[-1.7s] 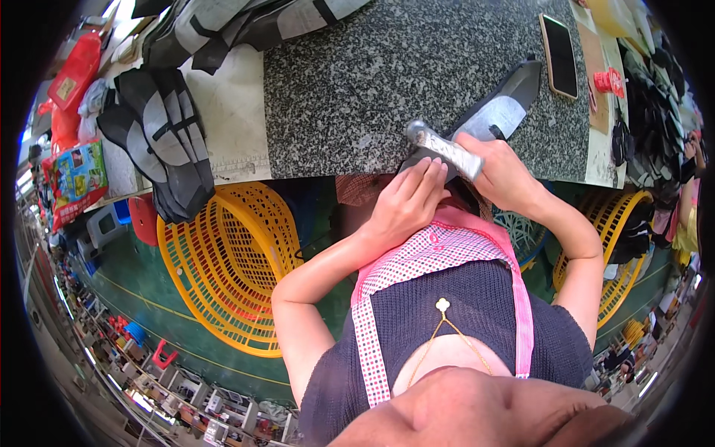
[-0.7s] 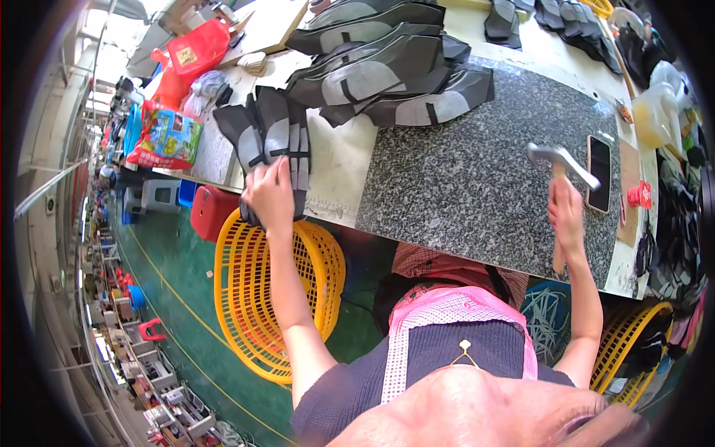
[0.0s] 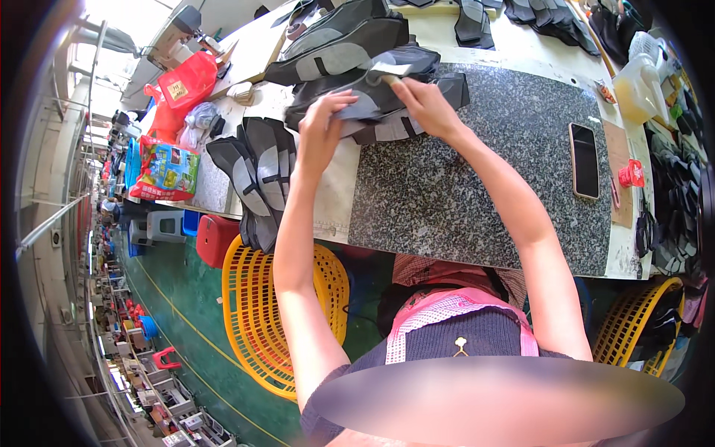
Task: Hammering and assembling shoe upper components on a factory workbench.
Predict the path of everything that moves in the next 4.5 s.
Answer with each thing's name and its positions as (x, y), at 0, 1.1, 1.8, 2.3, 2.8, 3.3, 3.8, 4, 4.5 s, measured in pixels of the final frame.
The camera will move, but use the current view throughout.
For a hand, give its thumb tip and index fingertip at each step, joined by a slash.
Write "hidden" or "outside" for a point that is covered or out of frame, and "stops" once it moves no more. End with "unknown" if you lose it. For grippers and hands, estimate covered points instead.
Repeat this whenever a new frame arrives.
metal hammer with wooden handle: (391, 76) (535, 251) (536, 234) (540, 239) (525, 240) (514, 256) (504, 259) (544, 229) (548, 232)
black and grey shoe upper: (357, 101) (468, 256) (468, 255) (468, 257) (468, 260) (466, 266) (468, 263) (492, 247) (495, 249)
left hand: (337, 116)/(342, 105) (495, 239)/(503, 221) (492, 232)/(499, 228) (489, 239)/(496, 233) (480, 246)/(486, 241) (474, 251)/(479, 246) (466, 256)/(476, 249) (494, 233)/(500, 227) (485, 240)/(489, 234)
right hand: (397, 83)/(407, 97) (533, 256)/(529, 249) (540, 243)/(542, 248) (537, 245)/(537, 249) (526, 253)/(529, 248) (517, 265)/(522, 260) (517, 263)/(523, 260) (538, 239)/(541, 238) (541, 243)/(542, 233)

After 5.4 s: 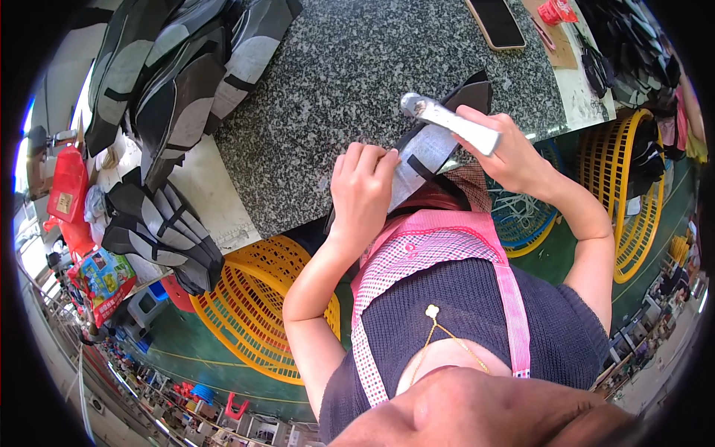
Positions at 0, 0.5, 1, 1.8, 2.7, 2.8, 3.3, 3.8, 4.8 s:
metal hammer with wooden handle: (452, 124) (427, 169) (421, 152) (455, 135) (422, 168) (425, 143) (423, 152) (417, 160) (495, 46)
black and grey shoe upper: (416, 163) (414, 169) (413, 172) (442, 124) (440, 127) (437, 127) (436, 126) (439, 126) (124, 255)
left hand: (397, 165)/(394, 157) (386, 180)/(388, 169) (375, 189)/(373, 182) (396, 163)/(398, 152) (376, 177)/(375, 162) (377, 181)/(374, 168) (377, 181)/(369, 179) (381, 190)/(374, 180) (184, 272)/(159, 270)
right hand: (455, 141)/(461, 136) (440, 171)/(448, 165) (434, 167)/(439, 160) (455, 151)/(453, 139) (436, 171)/(444, 160) (437, 161)/(444, 152) (432, 167)/(437, 162) (429, 173)/(427, 160) (501, 52)/(487, 76)

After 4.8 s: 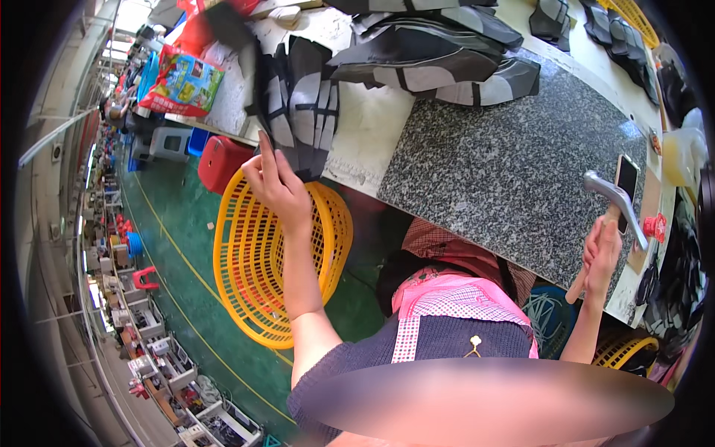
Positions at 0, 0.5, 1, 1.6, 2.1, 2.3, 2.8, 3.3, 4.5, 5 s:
metal hammer with wooden handle: (612, 215) (534, 101) (560, 96) (564, 259) (574, 247) (561, 245) (569, 242) (551, 251) (542, 258) (568, 242)
black and grey shoe upper: (255, 84) (270, 110) stops
black and grey shoe upper: (413, 69) (415, 63) (450, 249) (495, 244) (496, 246) (496, 248) (497, 249) (498, 254) (498, 259) (513, 249)
left hand: (287, 151)/(274, 126) (422, 74)/(418, 56) (485, 233)/(494, 221) (529, 234)/(541, 220) (533, 228)/(539, 224) (526, 229)/(538, 224) (531, 233)/(533, 225) (525, 235)/(529, 229) (505, 244)/(515, 240) (528, 230)/(531, 223)
right hand: (613, 221)/(594, 229) (534, 110)/(531, 125) (558, 104)/(549, 126) (562, 266)/(557, 262) (574, 257)/(567, 254) (570, 253)/(566, 260) (571, 252)/(566, 258) (558, 261)/(560, 258) (547, 268)/(551, 264) (565, 251)/(564, 245)

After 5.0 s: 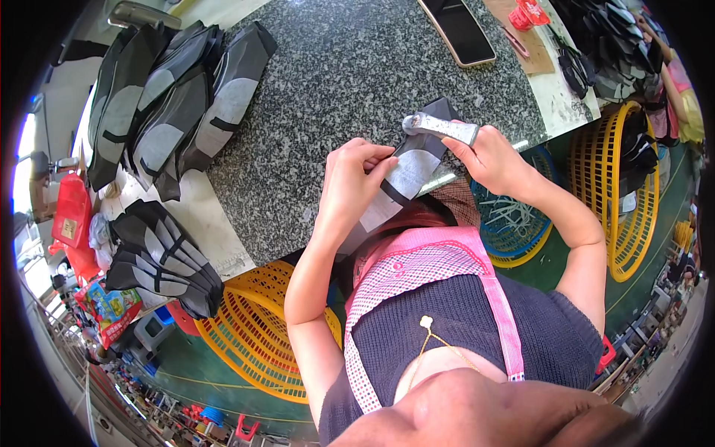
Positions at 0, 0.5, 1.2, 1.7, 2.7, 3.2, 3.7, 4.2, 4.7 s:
metal hammer with wooden handle: (442, 129) (456, 136) (442, 163) (412, 193) (436, 120) (418, 142) (423, 155) (405, 197) (399, 164)
black and grey shoe upper: (398, 188) (401, 189) (396, 200) (392, 204) (407, 146) (407, 151) (402, 157) (399, 158) (392, 158)
left hand: (393, 160)/(392, 150) (389, 171)/(394, 157) (383, 193)/(386, 176) (370, 210)/(370, 199) (388, 170)/(384, 162) (381, 182)/(375, 174) (372, 205)/(373, 188) (364, 215)/(365, 200) (363, 214)/(360, 200)
right hand: (446, 143)/(444, 134) (452, 157)/(455, 152) (447, 178)/(442, 163) (428, 195)/(432, 186) (431, 131)/(438, 138) (428, 157)/(430, 151) (425, 173)/(430, 165) (422, 198)/(423, 185) (411, 181)/(414, 177)

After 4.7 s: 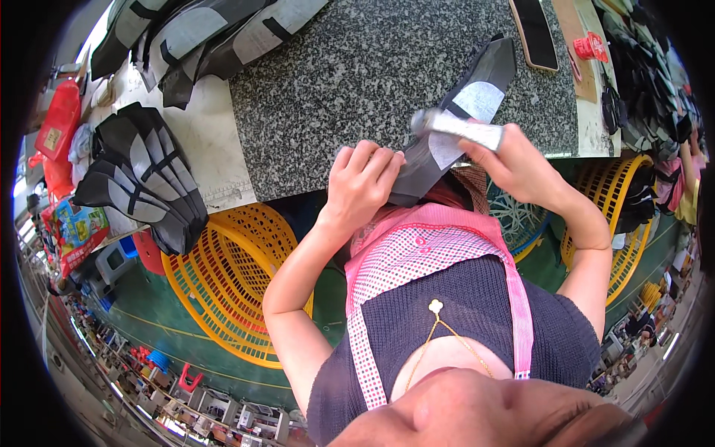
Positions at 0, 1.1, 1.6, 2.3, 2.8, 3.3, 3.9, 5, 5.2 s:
metal hammer with wooden handle: (459, 130) (437, 153) (432, 165) (454, 146) (535, 56) outside outside (522, 113) (502, 117)
black and grey shoe upper: (458, 121) (464, 122) (468, 121) (461, 115) (129, 186) (133, 191) stops
black and grey shoe upper: (139, 13) (139, 13) (139, 13) (139, 13) (139, 13) outside (235, 65) (429, 163) (428, 162)
left hand: (396, 171)/(398, 155) (395, 165)/(390, 161) (397, 176)/(396, 163) (430, 174)/(437, 149) (173, 220)/(156, 204) (179, 7)/outside (215, 84)/(201, 61) (446, 125)/(455, 114) (441, 128)/(453, 113)
right hand: (468, 149)/(468, 147) (456, 164)/(456, 154) (446, 168)/(449, 158) (461, 155)/(463, 146) (540, 64)/(521, 80) outside/(337, 6) outside/(339, 12) (526, 126)/(514, 127) (516, 127)/(516, 132)

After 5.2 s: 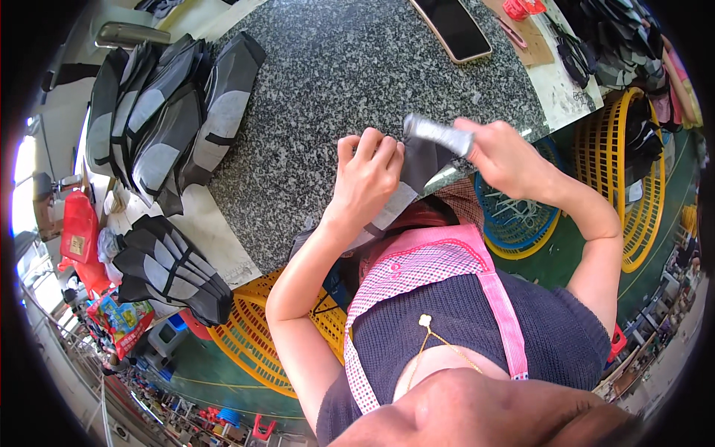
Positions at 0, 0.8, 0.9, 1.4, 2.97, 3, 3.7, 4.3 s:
metal hammer with wooden handle: (440, 135) (432, 152) (432, 153) (433, 152) (432, 155) (430, 162) (432, 161) (425, 123)
black and grey shoe upper: (385, 206) (386, 209) (387, 211) (390, 213) (407, 188) (407, 189) (408, 193) (417, 148)
left hand: (393, 166)/(398, 147) (393, 171)/(394, 162) (392, 172)/(391, 165) (390, 187)/(392, 179) (390, 181)/(391, 166) (390, 184)/(389, 170) (384, 207)/(383, 198) (387, 170)/(385, 165)
right hand: (454, 142)/(463, 142) (447, 159)/(452, 154) (445, 156)/(451, 153) (446, 163)/(451, 155) (451, 162)/(451, 150) (448, 168)/(449, 155) (443, 180)/(434, 171) (436, 140)/(434, 133)

